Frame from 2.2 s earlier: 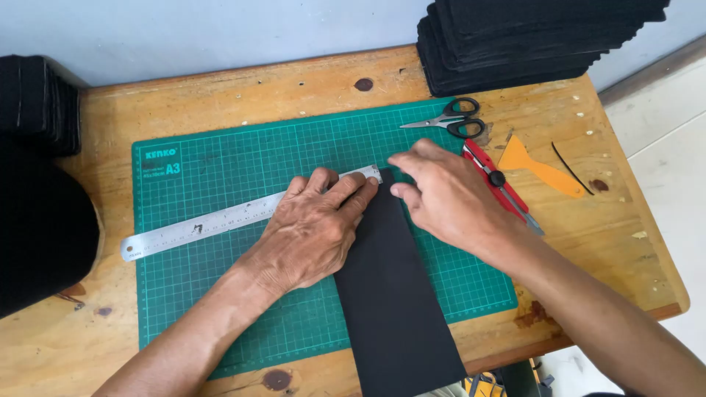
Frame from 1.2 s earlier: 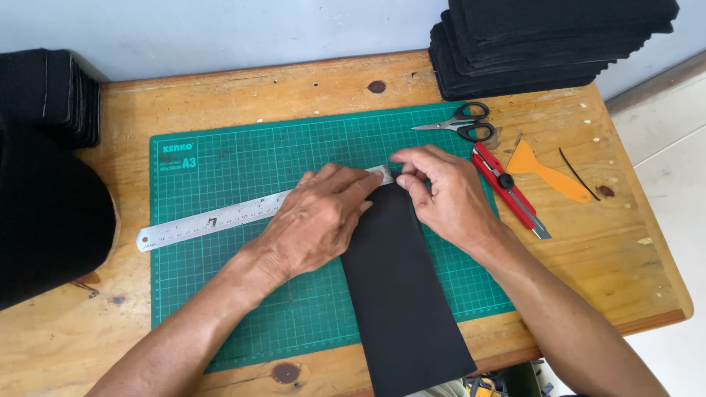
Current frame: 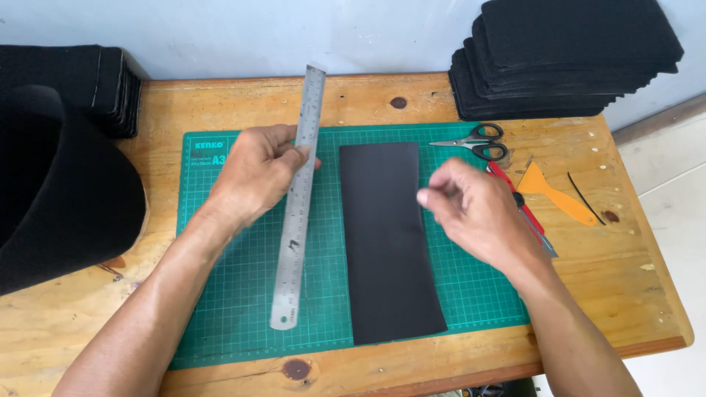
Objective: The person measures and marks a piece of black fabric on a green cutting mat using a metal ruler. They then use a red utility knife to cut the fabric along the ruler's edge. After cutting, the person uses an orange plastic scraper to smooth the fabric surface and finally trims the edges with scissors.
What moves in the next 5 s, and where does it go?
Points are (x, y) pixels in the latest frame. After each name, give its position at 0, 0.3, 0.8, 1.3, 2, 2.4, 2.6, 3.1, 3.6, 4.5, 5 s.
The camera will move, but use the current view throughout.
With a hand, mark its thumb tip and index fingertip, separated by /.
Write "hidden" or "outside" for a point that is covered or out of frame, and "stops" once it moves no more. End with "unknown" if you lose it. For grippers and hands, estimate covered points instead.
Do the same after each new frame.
metal ruler: (299, 198) (340, 213) (370, 233) (388, 239) (395, 230) (397, 226) (399, 224) (400, 225) (397, 229) stops
left hand: (305, 152)/(317, 140) (341, 174)/(341, 147) (383, 200)/(360, 148) (384, 236)/(385, 181) (405, 277)/(394, 176) (412, 290)/(395, 185) (419, 290)/(393, 183) (415, 291)/(399, 195) (404, 269)/(387, 190) (402, 272)/(384, 189) (406, 263)/(378, 197)
right hand: (432, 197)/(432, 194) (415, 244)/(423, 225) (414, 225)/(410, 208) (418, 246)/(411, 217) (427, 312)/(430, 299) (429, 296)/(436, 300) (428, 297)/(435, 298) (424, 302)/(432, 300) (423, 313)/(424, 300) (399, 140)/(395, 125) (402, 141)/(392, 129)

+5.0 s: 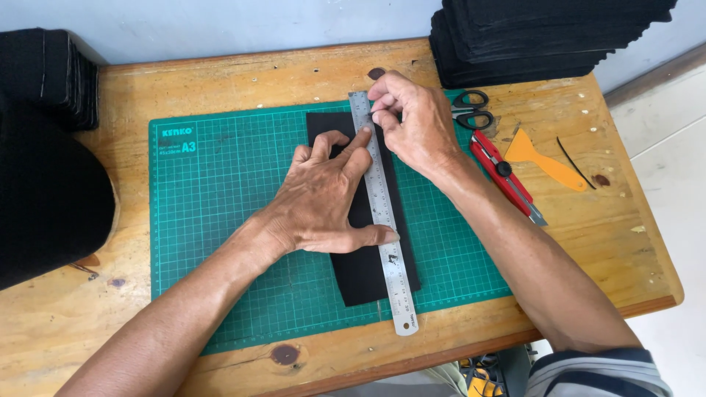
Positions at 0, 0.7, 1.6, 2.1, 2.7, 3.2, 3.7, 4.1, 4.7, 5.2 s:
left hand: (391, 242)/(360, 176) (389, 254)/(367, 171) (403, 277)/(371, 170) (395, 263)/(374, 172) (395, 266)/(375, 170) (394, 263)/(374, 172) (395, 265)/(375, 171) (396, 265)/(374, 171) (395, 267)/(372, 173) (392, 266)/(370, 178)
right hand: (381, 115)/(370, 103) (396, 194)/(391, 186) (424, 266)/(419, 277) (420, 269)/(421, 277) (424, 267)/(416, 276) (413, 285)/(412, 280) (404, 287)/(411, 277) (420, 278)/(422, 283) (394, 135)/(394, 120) (377, 112)/(368, 99)

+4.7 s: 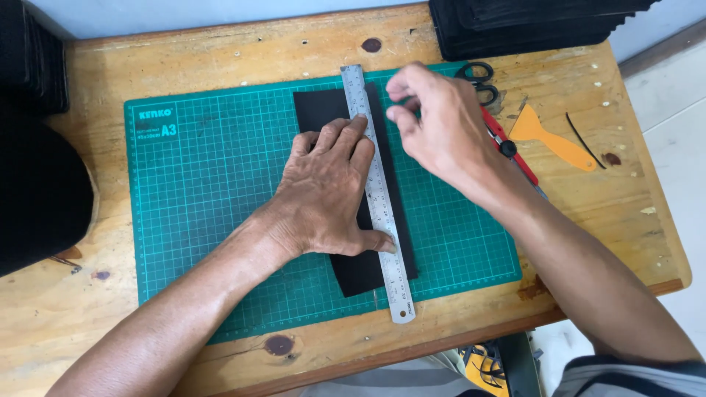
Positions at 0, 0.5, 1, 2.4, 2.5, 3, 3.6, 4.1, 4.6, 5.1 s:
red utility knife: (512, 156) (512, 156) (512, 156) (600, 110) (652, 102) (579, 166) (432, 160) (397, 136) (394, 135) (391, 130)
left hand: (391, 252)/(366, 153) (388, 252)/(364, 159) (391, 236)/(367, 160) (386, 250)/(366, 151) (386, 250)/(367, 153) (385, 248)/(365, 155) stops
right hand: (389, 111)/(389, 95) (370, 86)/(361, 72) (376, 84)/(361, 70) (546, 140)/(584, 92) (671, 103)/(689, 67) (612, 191)/(564, 175) (431, 174)/(444, 116) (387, 141)/(387, 99) (384, 138)/(383, 96) (379, 134)/(378, 90)

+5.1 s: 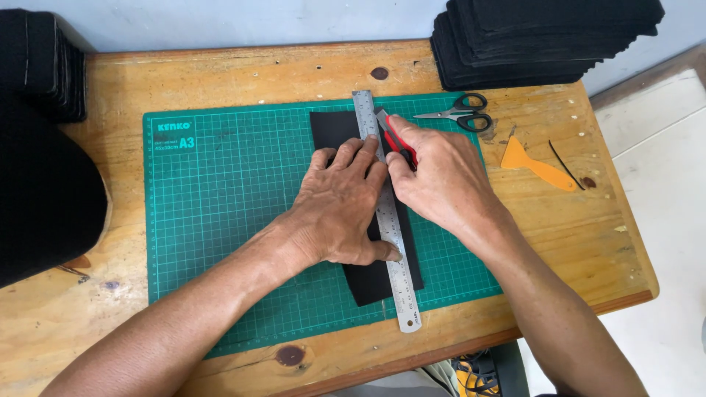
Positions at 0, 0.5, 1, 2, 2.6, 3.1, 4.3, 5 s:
red utility knife: (404, 152) (402, 147) (406, 150) (420, 195) (432, 243) (436, 264) (453, 332) (454, 358)
right hand: (394, 156)/(392, 116) (390, 155)/(387, 113) (394, 163)/(388, 118) (405, 209)/(399, 160) (416, 258)/(408, 202) (421, 280)/(412, 222) (440, 343)/(420, 280) (442, 373)/(427, 306)

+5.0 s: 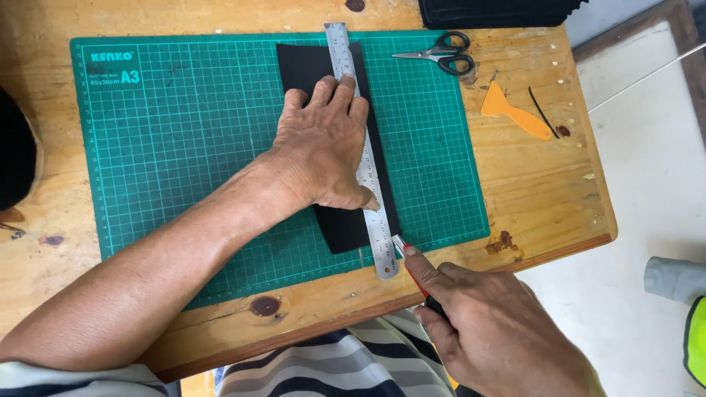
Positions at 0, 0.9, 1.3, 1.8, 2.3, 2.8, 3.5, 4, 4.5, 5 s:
red utility knife: (429, 298) (382, 75) (379, 78) (374, 64) (380, 98) (373, 124) (393, 200) (411, 272) (529, 171) (516, 133)
left hand: (376, 211)/(360, 102) (375, 206)/(350, 116) (373, 205)/(351, 117) (374, 209)/(356, 103) (375, 209)/(354, 114) (374, 208)/(357, 104) (376, 209)/(353, 113) stops
right hand: (417, 313)/(404, 250) (371, 86)/(371, 45) (371, 95)/(369, 50) (364, 84)/(358, 42) (370, 118)/(366, 72) (371, 139)/(367, 87) (389, 220)/(380, 160) (415, 287)/(395, 224) (506, 196)/(541, 126) (461, 119)/(484, 98)

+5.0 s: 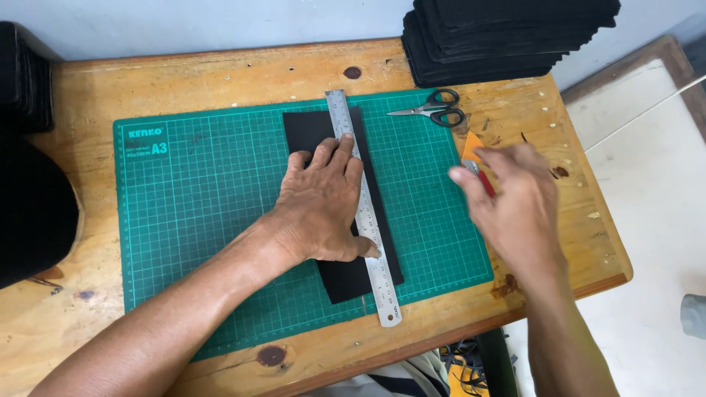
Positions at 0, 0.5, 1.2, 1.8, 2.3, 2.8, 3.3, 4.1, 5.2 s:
metal ruler: (364, 206) (357, 202) (357, 204) (362, 204) (365, 205) (372, 202) (375, 153) stops
black rectangular fabric piece: (343, 271) (343, 271) (343, 271) (343, 271) (343, 271) (343, 271) (343, 271) (313, 180) (311, 187)
long narrow black fabric strip: (377, 201) (380, 204) (380, 205) (390, 255) (478, 214) (556, 177) (563, 177) stops
orange plastic scraper: (473, 146) (473, 146) (473, 146) (473, 146) (473, 146) (473, 146) (473, 146) (473, 146) (491, 152)
left hand: (378, 256)/(355, 169) (377, 255)/(350, 177) (378, 254)/(350, 175) (378, 254)/(353, 170) (376, 254)/(352, 168) (378, 253)/(353, 161) (339, 181)/(283, 103) (288, 156)/(273, 117) (286, 160)/(253, 109)
right hand: (454, 172)/(476, 151) (365, 132)/(361, 138) (358, 132)/(355, 132) (405, 316)/(413, 327) (660, 381)/(647, 383) (559, 111)/(555, 107) (377, 219)/(374, 177) (361, 174)/(356, 159) (492, 170)/(498, 154)

